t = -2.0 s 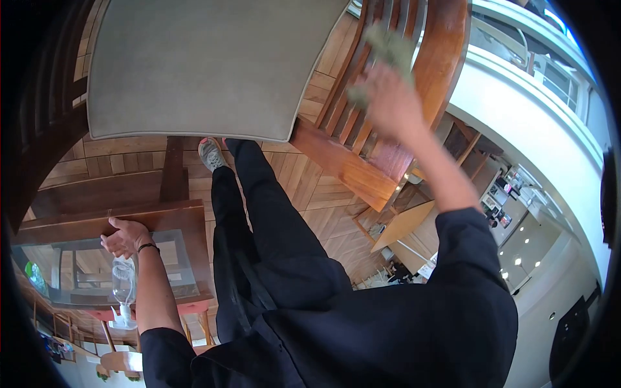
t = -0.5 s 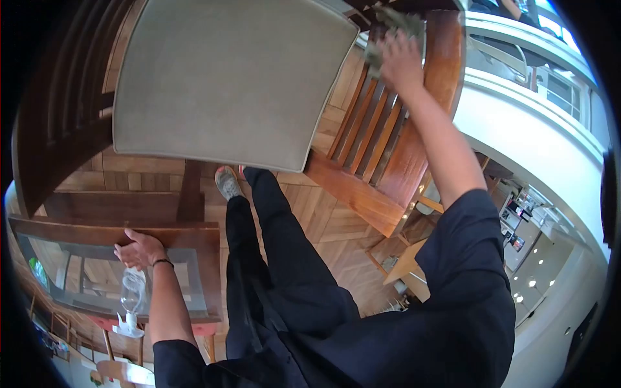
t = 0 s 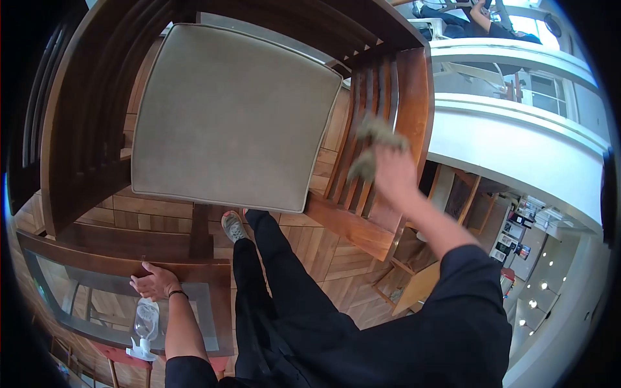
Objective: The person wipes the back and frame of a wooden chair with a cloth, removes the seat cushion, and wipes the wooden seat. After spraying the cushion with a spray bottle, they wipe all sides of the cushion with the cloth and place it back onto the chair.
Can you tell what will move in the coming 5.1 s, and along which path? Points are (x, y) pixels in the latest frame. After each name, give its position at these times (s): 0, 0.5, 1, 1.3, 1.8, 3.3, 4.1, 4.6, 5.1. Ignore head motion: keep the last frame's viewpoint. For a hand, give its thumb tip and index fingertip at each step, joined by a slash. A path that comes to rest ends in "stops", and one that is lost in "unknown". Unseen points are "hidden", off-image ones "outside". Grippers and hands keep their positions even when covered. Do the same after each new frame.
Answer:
olive green cloth: (376, 145) (418, 78) outside outside (352, 39) (353, 53) outside (286, 28) (329, 41)
left hand: (143, 262)/(131, 277) (143, 264)/(131, 278) (161, 192)/(131, 198) (198, 144)/(145, 169) (200, 144)/(152, 168) (199, 139)/(170, 162) (198, 154)/(154, 173) (196, 154)/(161, 171) (200, 154)/(160, 171)
right hand: (384, 163)/(382, 148) (428, 83)/(426, 72) (309, 3)/outside outside (332, 41)/(349, 24) (333, 41)/(369, 35) (198, 4)/outside (272, 33)/(276, 18) (301, 40)/(309, 33)

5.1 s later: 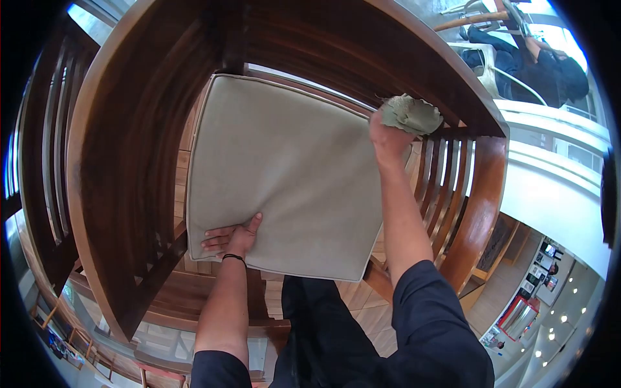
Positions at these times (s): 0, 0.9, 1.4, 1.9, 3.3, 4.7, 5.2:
olive green cloth: (411, 114) (249, 65) (409, 123) (397, 129) (401, 127) (427, 263) (451, 210)
left hand: (261, 218)/(214, 227) (259, 217)/(205, 234) (257, 218)/(204, 233) (258, 217)/(207, 232) (256, 215)/(204, 235) (265, 213)/(211, 226) (263, 212)/(210, 225)
right hand: (380, 108)/(388, 99) (246, 76)/(244, 57) (400, 131)/(402, 119) (380, 142)/(392, 129) (392, 147)/(397, 140) (414, 272)/(414, 274) (436, 215)/(431, 221)

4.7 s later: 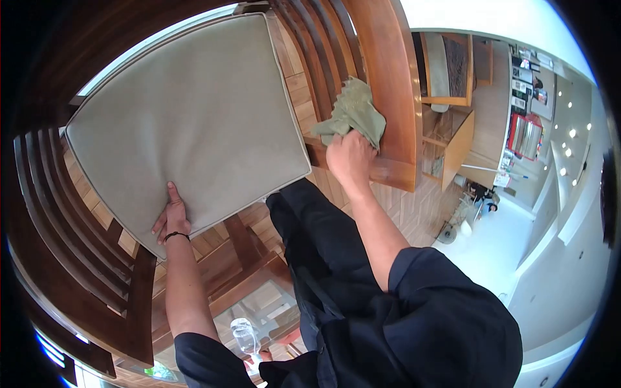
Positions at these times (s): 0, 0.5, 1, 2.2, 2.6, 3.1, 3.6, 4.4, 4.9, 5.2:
olive green cloth: (353, 114) (336, 43) (295, 10) (331, 126) (318, 99) (268, 12) (279, 23) (285, 27) (143, 54) (29, 140)
left hand: (174, 180)/(154, 225) (175, 181)/(155, 224) (172, 180)/(157, 226) (168, 184)/(162, 215) (171, 186)/(156, 224) (173, 182)/(156, 219) (173, 181)/(157, 210) (170, 183)/(153, 228) (174, 183)/(157, 234) (177, 183)/(160, 231)
right hand: (340, 133)/(347, 134) (318, 58)/(324, 67) (288, 26)/(293, 11) (311, 150)/(329, 139) (308, 101)/(314, 106) (261, 27)/(266, 19) (268, 33)/(275, 34) (271, 33)/(276, 37) (161, 59)/(147, 53) (38, 165)/(36, 155)

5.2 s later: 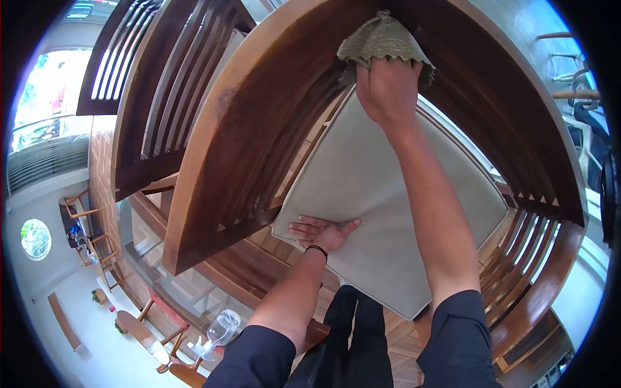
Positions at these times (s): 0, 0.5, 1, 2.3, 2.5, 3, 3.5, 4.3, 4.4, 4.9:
olive green cloth: (385, 47) (290, 133) (272, 163) (277, 171) (265, 199) (381, 87) (383, 171) (412, 80) (354, 63) (351, 85)
right hand: (361, 69)/(369, 61) (268, 179)/(280, 171) (269, 196)/(285, 194) (262, 202)/(277, 203) (256, 232)/(268, 233) (363, 99)/(371, 94) (390, 145)/(391, 153) (384, 80)/(381, 74) (350, 87)/(360, 72) (325, 107)/(334, 106)

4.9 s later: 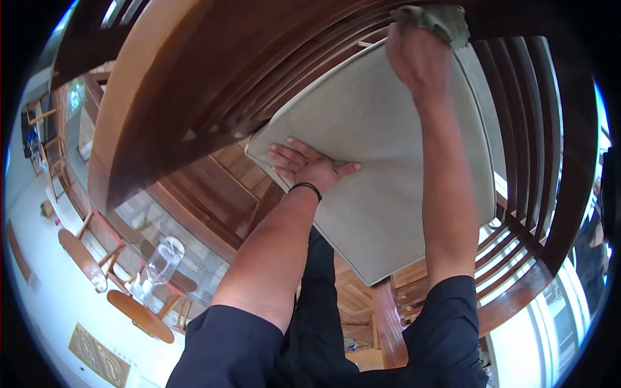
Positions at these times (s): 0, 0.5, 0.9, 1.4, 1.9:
olive green cloth: (435, 23) (289, 104) (302, 115) (298, 99) (438, 35)
left hand: (359, 167)/(284, 142) (342, 164)/(289, 139) (339, 166)/(284, 142) (337, 165)/(283, 140) (349, 171)/(281, 143)
right hand: (392, 26)/(399, 32) (271, 145)/(275, 137) (272, 153)/(268, 133) (283, 121)/(278, 104) (417, 35)/(422, 30)

